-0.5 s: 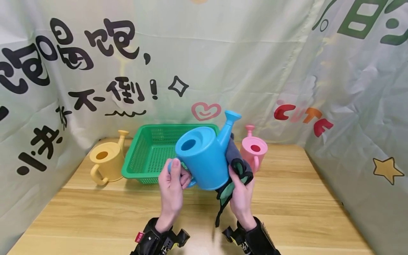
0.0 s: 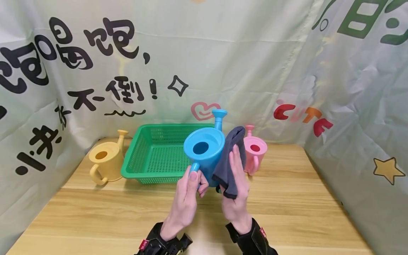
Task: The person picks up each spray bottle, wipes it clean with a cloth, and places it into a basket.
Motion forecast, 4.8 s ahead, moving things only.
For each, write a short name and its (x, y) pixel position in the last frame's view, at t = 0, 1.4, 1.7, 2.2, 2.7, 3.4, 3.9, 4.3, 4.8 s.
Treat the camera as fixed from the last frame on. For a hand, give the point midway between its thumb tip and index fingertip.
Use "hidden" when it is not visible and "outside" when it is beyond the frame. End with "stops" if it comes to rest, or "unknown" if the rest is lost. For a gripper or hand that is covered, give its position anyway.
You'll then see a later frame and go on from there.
blue watering can: (204, 153) (221, 160) (216, 157) (219, 159) (216, 157) (219, 158) (217, 157) stops
gray and green cloth: (228, 163) (253, 164) (244, 167) (250, 166) (246, 166) (251, 163) (245, 169) (250, 164) (242, 169)
left hand: (202, 180) (224, 199) (220, 198) (223, 200) (220, 197) stops
right hand: (230, 165) (250, 162) (242, 165) (245, 166) (242, 167) (245, 161) (244, 166) (245, 163) (241, 168)

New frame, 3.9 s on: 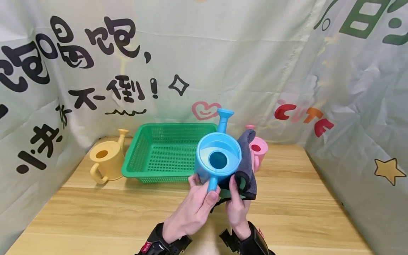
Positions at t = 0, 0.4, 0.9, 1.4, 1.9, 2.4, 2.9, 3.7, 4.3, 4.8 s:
blue watering can: (218, 157) (219, 158) (216, 156) (216, 155) (217, 156) (213, 153) (190, 138) (157, 147) (154, 152) (153, 154)
gray and green cloth: (246, 169) (251, 164) (242, 170) (247, 166) (246, 165) (241, 166) (230, 167) stops
left hand: (220, 197) (219, 197) (219, 196) (218, 194) (217, 194) (214, 191) (190, 173) (154, 155) (150, 160) (146, 162)

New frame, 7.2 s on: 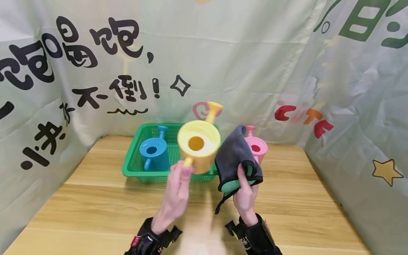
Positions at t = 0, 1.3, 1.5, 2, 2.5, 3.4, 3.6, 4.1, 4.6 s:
yellow watering can: (199, 145) (216, 151) (217, 154) (219, 154) (213, 152) (211, 154) (211, 154) (216, 158) (210, 155)
gray and green cloth: (236, 160) (235, 171) (240, 168) (244, 164) (233, 169) (235, 168) (235, 169) (245, 165) (233, 169)
left hand: (192, 173) (216, 188) (218, 190) (218, 190) (214, 187) (217, 190) (216, 190) (221, 193) (215, 190)
right hand: (248, 157) (233, 172) (242, 166) (248, 161) (232, 171) (236, 167) (235, 167) (249, 156) (234, 167)

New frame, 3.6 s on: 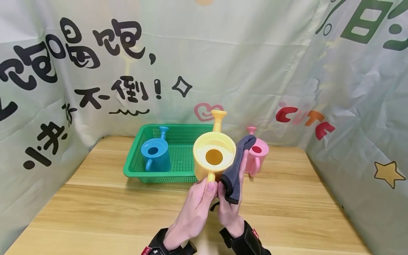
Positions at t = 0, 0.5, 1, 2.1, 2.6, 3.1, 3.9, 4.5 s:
yellow watering can: (214, 155) (218, 159) (212, 156) (215, 157) (215, 158) (219, 160) (215, 157) (221, 162)
gray and green cloth: (237, 170) (247, 166) (235, 170) (242, 170) (243, 170) (248, 167) (243, 171) (253, 164)
left hand: (218, 191) (222, 194) (217, 191) (221, 195) (222, 196) (225, 200) (222, 196) (226, 200)
right hand: (237, 168) (250, 158) (235, 169) (243, 161) (247, 162) (247, 157) (245, 163) (251, 156)

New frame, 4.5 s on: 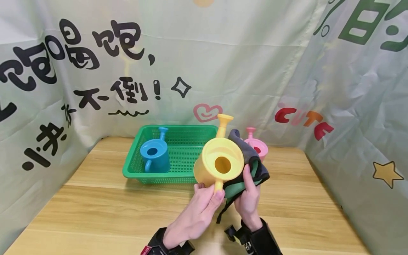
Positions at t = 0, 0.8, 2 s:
gray and green cloth: (251, 164) (244, 172) (242, 172)

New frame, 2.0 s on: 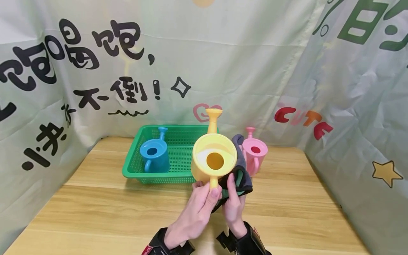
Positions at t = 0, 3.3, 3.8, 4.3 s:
yellow watering can: (214, 158) (203, 183) (209, 195) (206, 182)
gray and green cloth: (242, 171) hidden (229, 157) (237, 169)
left hand: (222, 197) (184, 161) (194, 165) (191, 162)

